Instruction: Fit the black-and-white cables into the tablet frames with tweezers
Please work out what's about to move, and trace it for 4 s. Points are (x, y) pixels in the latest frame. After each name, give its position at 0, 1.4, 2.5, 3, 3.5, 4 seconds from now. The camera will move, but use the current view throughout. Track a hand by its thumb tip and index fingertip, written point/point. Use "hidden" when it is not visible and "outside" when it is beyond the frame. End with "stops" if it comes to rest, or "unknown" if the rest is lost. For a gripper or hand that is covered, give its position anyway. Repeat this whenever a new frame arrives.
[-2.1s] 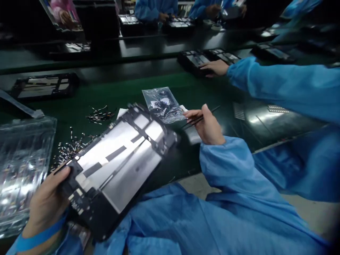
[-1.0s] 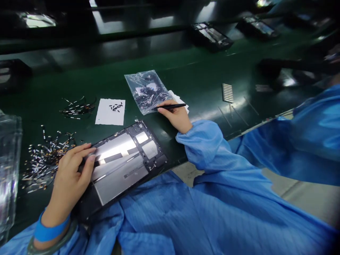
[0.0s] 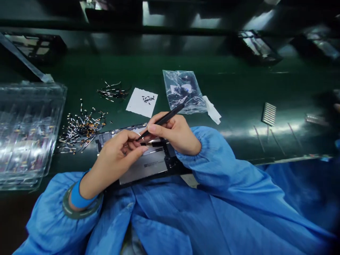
black tweezers: (164, 119) (154, 114) (160, 113) (166, 110) (131, 156) (151, 140)
black-and-white flex cable: hidden hidden outside (3, 147) (120, 127) (126, 129)
left hand: (146, 147)/(142, 141) (103, 145)/(103, 143) outside outside/(7, 149) (125, 141)/(130, 149) (123, 144)/(129, 144)
right hand: (146, 128)/(148, 129) (137, 120)/(141, 121) (140, 120)/(145, 119) (152, 112)/(149, 118) (125, 145)/(120, 139) (138, 133)/(136, 139)

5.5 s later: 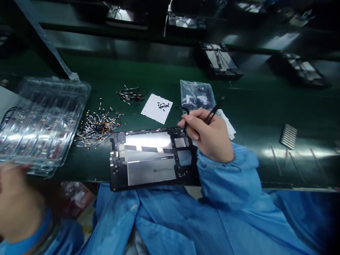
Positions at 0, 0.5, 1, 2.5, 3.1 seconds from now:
black tweezers: (211, 115) (157, 148) (155, 149) (167, 151) (168, 152)
black-and-white flex cable: (185, 115) (154, 134) (153, 135) (158, 134) (159, 134)
right hand: (182, 116)/(184, 120) (162, 138)/(156, 135) (161, 137)/(157, 135) (172, 139)/(164, 134) (172, 139)/(164, 134)

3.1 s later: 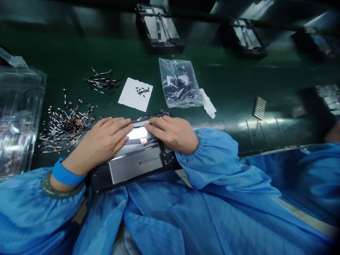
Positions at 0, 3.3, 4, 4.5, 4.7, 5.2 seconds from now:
black tablet frame with silver panel: (134, 153) (136, 153) (175, 27) outside stops
black tweezers: (151, 142) hidden hidden (134, 94) (122, 115) (157, 73)
black-and-white flex cable: (139, 125) (132, 117) hidden hidden hidden hidden
left hand: (127, 139)/(133, 127) (116, 116)/(113, 118) (87, 116)/(90, 114) (105, 122)/(109, 121) (108, 126)/(113, 127) (111, 129)/(114, 128)

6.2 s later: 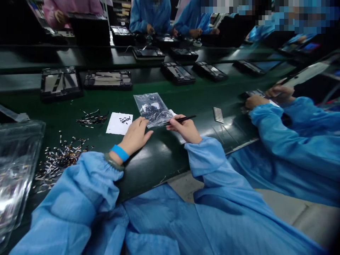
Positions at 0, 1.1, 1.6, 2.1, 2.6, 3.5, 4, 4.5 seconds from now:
black tablet frame with silver panel: (178, 72) (178, 72) (178, 72) (178, 72) (178, 72) (163, 61) (157, 56) hidden
black tweezers: (180, 120) (171, 121) (169, 122) (145, 133) (150, 131) (203, 108) (213, 108) (199, 112)
left hand: (150, 132)/(149, 123) (152, 122)/(151, 125) (155, 135)/(152, 127) (142, 141)/(136, 144) (146, 150)/(139, 145) unknown
right hand: (171, 118)/(170, 121) (161, 122)/(161, 121) (160, 123)/(160, 124) (143, 129)/(144, 133) (149, 126)/(151, 130) (197, 104)/(194, 110) (211, 103)/(207, 108) (194, 108)/(193, 111)

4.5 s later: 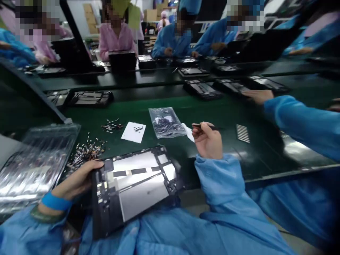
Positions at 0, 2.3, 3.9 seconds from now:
black tweezers: (206, 127) (156, 131) (131, 140)
right hand: (199, 122)/(201, 125) (146, 132)/(148, 137) (121, 142)/(121, 146)

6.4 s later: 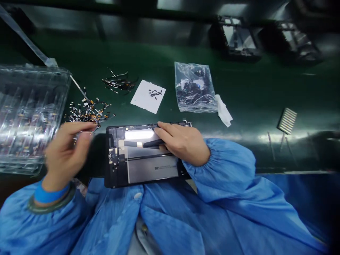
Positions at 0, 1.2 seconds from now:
black tweezers: (153, 143) (168, 144)
black-and-white flex cable: (151, 128) (161, 129)
right hand: (161, 136)/(156, 131) (177, 135)/(168, 130)

